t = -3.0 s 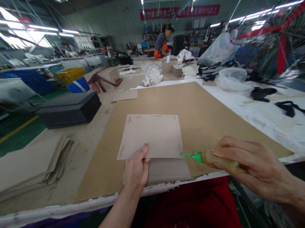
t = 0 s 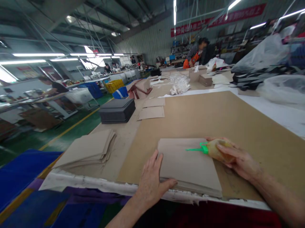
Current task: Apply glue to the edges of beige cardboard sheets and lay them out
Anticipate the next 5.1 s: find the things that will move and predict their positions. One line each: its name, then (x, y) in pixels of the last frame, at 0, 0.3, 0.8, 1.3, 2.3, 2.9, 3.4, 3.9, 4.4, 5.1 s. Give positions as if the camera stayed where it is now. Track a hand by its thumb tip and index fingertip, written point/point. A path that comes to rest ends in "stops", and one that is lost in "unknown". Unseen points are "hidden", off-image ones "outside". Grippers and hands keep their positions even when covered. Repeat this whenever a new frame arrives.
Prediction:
glue bottle with green nozzle: (218, 149) (220, 145) (215, 144) (210, 142) (181, 168) (184, 163) (182, 165) (177, 165) (180, 142) (186, 126)
beige cardboard sheet: (187, 161) (189, 162) (180, 151) (183, 147) (183, 144) (185, 140) (183, 140) (180, 141) stops
left hand: (172, 181)/(162, 155) (172, 183)/(161, 152) (158, 159)/(146, 144) (179, 151)/(176, 146) (184, 155)/(183, 159) (184, 153)/(187, 159) (183, 153)/(186, 158) (179, 154)/(180, 158) (175, 149)/(175, 143) (175, 150)/(174, 145)

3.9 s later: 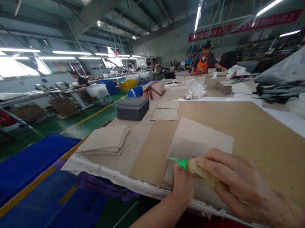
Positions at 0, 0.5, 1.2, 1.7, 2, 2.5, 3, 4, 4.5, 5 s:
glue bottle with green nozzle: (203, 170) (207, 147) (215, 131) (211, 136) (222, 134) (232, 131) (236, 134) (265, 142) (277, 144) (287, 146)
left hand: (198, 159)/(198, 164) (194, 154)/(192, 147) (194, 154)/(190, 149) (194, 154)/(188, 149) (194, 154)/(189, 149) (194, 155)/(191, 152) (195, 155)/(188, 152) (195, 155)/(188, 153) stops
right hand: (217, 168)/(203, 166) (213, 154)/(202, 149) (222, 134)/(212, 127) (224, 136)/(211, 131) (229, 136)/(218, 130) (240, 134)/(229, 129) (242, 134)/(231, 129) (265, 140)/(257, 137) (277, 143)/(269, 140) (292, 146)/(284, 141)

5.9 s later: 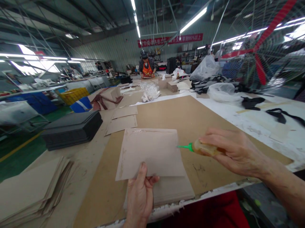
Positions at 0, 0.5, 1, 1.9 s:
glue bottle with green nozzle: (205, 148) (207, 154) (208, 160) (214, 174)
right hand: (210, 143)/(201, 143) (216, 154)/(204, 153) (220, 164)/(205, 162) (223, 170)/(209, 167)

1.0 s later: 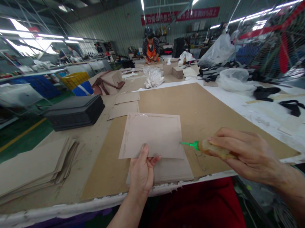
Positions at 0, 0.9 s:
glue bottle with green nozzle: (213, 148) (218, 161)
right hand: (225, 153)/(209, 149) (227, 158)/(213, 154)

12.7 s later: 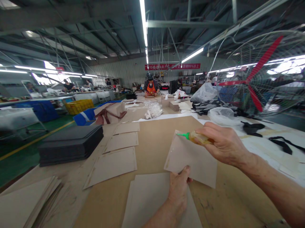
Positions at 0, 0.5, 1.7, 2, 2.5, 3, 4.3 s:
glue bottle with green nozzle: (199, 137) (198, 144) (223, 145) (224, 144) (238, 152) (244, 152) (250, 165)
right hand: (203, 136)/(198, 135) (202, 140)/(197, 140) (219, 141)/(221, 144) (222, 142)/(225, 145) (231, 147)/(235, 150) (239, 150)/(242, 152) (246, 159)/(245, 161)

